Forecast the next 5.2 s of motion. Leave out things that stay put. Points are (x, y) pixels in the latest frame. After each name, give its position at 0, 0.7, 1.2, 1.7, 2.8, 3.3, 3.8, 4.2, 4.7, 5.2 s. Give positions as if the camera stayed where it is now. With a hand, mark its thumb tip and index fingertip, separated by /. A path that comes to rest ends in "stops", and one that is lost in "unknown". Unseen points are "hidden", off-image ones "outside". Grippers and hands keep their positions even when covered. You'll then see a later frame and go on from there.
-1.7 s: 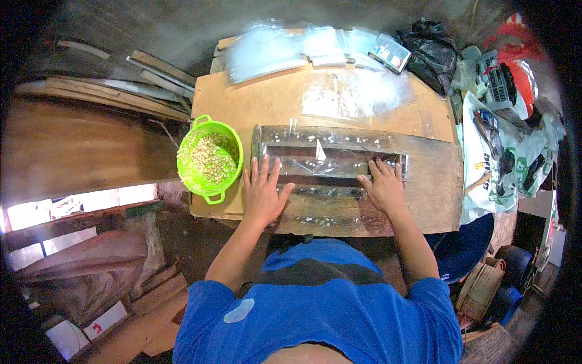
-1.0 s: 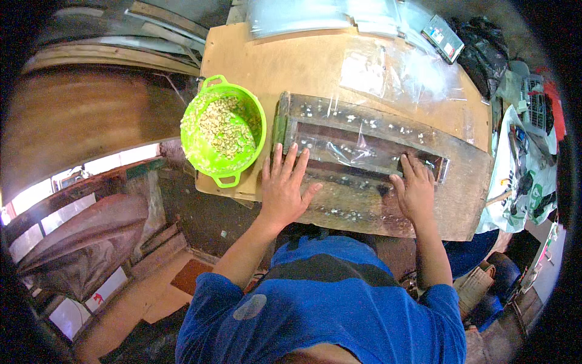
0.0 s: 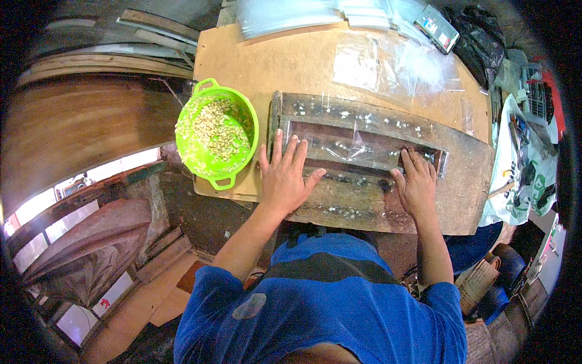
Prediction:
clear plastic liner sheet: (360, 149) (359, 151) (358, 152) (361, 149) (369, 153) (372, 153) (363, 148) stops
left hand: (322, 171)/(304, 141) (329, 163)/(304, 134) (314, 167)/(292, 139) (331, 192)/(316, 155) (298, 168)/(277, 138) (297, 164)/(281, 134) (338, 182)/(332, 154) (337, 162)/(321, 138) (355, 164)/(349, 137) (346, 169)/(339, 147)
right hand: (393, 172)/(407, 151) (397, 164)/(412, 149) (393, 168)/(406, 152) (392, 170)/(406, 152) (303, 168)/(306, 144) (300, 165)/(304, 144) (356, 168)/(362, 156) (395, 164)/(405, 152) (393, 173)/(404, 159) (393, 172)/(399, 160)

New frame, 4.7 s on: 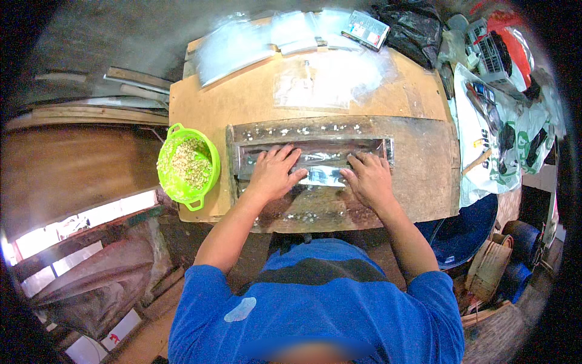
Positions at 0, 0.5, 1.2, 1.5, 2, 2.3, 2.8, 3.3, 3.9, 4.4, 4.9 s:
flat wooden stick: (476, 162) (476, 162) (476, 162) (476, 162) (476, 162) (476, 162) (476, 162) (476, 162) (476, 162) (476, 157) (463, 143)
left hand: (305, 172)/(298, 151) (296, 179)/(290, 162) (352, 181)/(353, 162) (366, 178)/(367, 160) (367, 178)/(365, 161) (348, 176)/(349, 160) (292, 170)/(290, 152) (278, 169)/(261, 138) (272, 175)/(254, 137) (265, 176)/(238, 141) unknown
right hand: (342, 173)/(352, 158) (341, 172)/(347, 160) (421, 178)/(413, 174) (411, 164)/(403, 162) (407, 162)/(400, 161) (413, 163)/(406, 160) (352, 162)/(355, 145) (351, 163)/(366, 132) (420, 151)/(437, 139) (459, 160)/(463, 169) (444, 171)/(444, 166)

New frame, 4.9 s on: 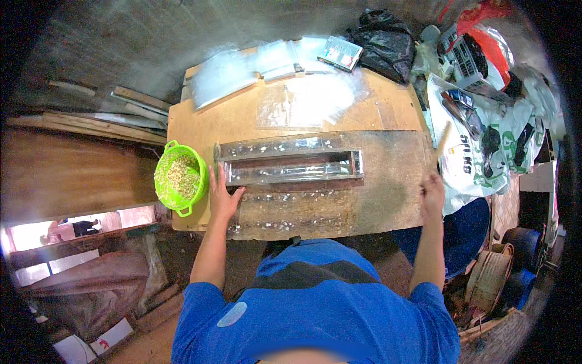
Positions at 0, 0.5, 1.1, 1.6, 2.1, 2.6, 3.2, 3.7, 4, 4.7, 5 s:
green plastic colander: (181, 178) (181, 178) (181, 178) (169, 186) (215, 212) (217, 212) (219, 209) (270, 204) (301, 203) (243, 197) (270, 217)
flat wooden stick: (440, 150) (356, 167) stops
right hand: (424, 180)/(423, 176) (353, 199)/(354, 193) (360, 185)/(365, 177) (290, 209)/(297, 182) (260, 249)/(283, 185) (253, 228)/(288, 184) (260, 218)/(282, 183) (311, 210)/(343, 183) (340, 206)/(371, 184) (273, 215)/(301, 177) (295, 246)/(339, 207)

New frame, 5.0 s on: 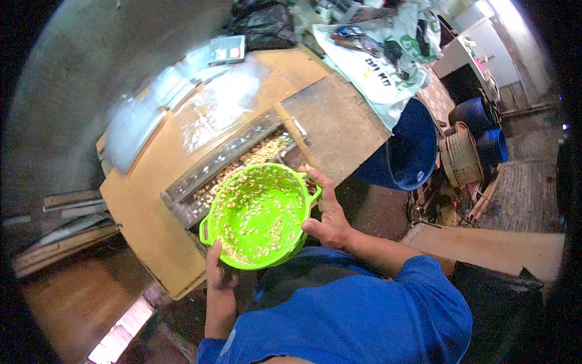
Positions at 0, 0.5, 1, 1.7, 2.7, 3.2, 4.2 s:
green plastic colander: (259, 216) (365, 204) (425, 180) (429, 150) (381, 152) (386, 146) (357, 169)
left hand: (215, 241)/(223, 224) (341, 231)/(326, 214) (417, 193)/(411, 188) (392, 158)/(378, 143) (381, 137)/(371, 120) stops
right hand: (298, 227)/(309, 169) (389, 223)/(391, 192) (434, 200)/(426, 195) (424, 164)/(442, 155) (369, 163)/(372, 164) (365, 150)/(368, 151) (356, 174)/(365, 170)

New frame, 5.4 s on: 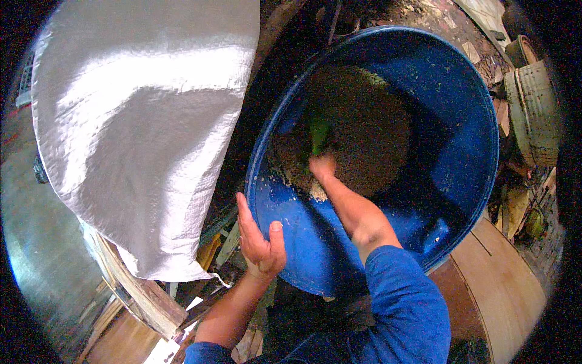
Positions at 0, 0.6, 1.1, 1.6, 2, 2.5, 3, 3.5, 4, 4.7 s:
green plastic colander: (317, 132) (326, 165) (307, 189) (352, 229) (373, 296) outside (383, 359) outside outside (191, 361)
left hand: (274, 223)/(236, 196) (273, 223)/(238, 195) (276, 220)/(244, 189) (292, 233)/(253, 199) (337, 329)/(326, 288) outside/(298, 339) (326, 347)/(328, 335) outside/(284, 360) outside outside/(198, 354)
right hand: (312, 156)/(317, 157) (328, 181)/(340, 163) (328, 197)/(336, 162) (373, 261)/(404, 215) (375, 354)/(425, 302) (458, 356)/(479, 330) outside/(466, 352) outside outside/(294, 359) outside/(166, 350)

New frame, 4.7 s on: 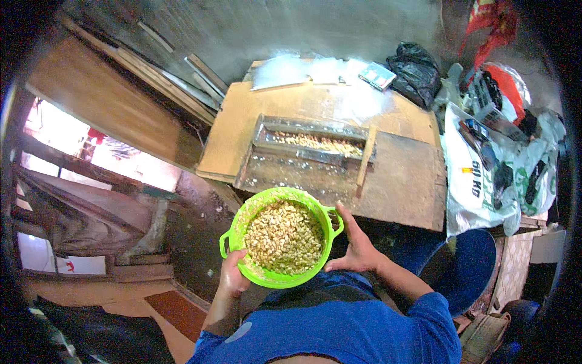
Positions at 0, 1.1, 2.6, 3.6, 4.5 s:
green plastic colander: (282, 238) (268, 155) (288, 159) (336, 160) (278, 150)
left hand: (242, 249)/(254, 237) (229, 143)/(253, 150) (258, 139)/(277, 151) (300, 139)/(320, 153) (247, 134)/(268, 143)
right hand: (326, 270)/(339, 205) (293, 161)/(327, 138) (310, 153)/(344, 147) (365, 156)/(388, 151) (300, 144)/(330, 139)

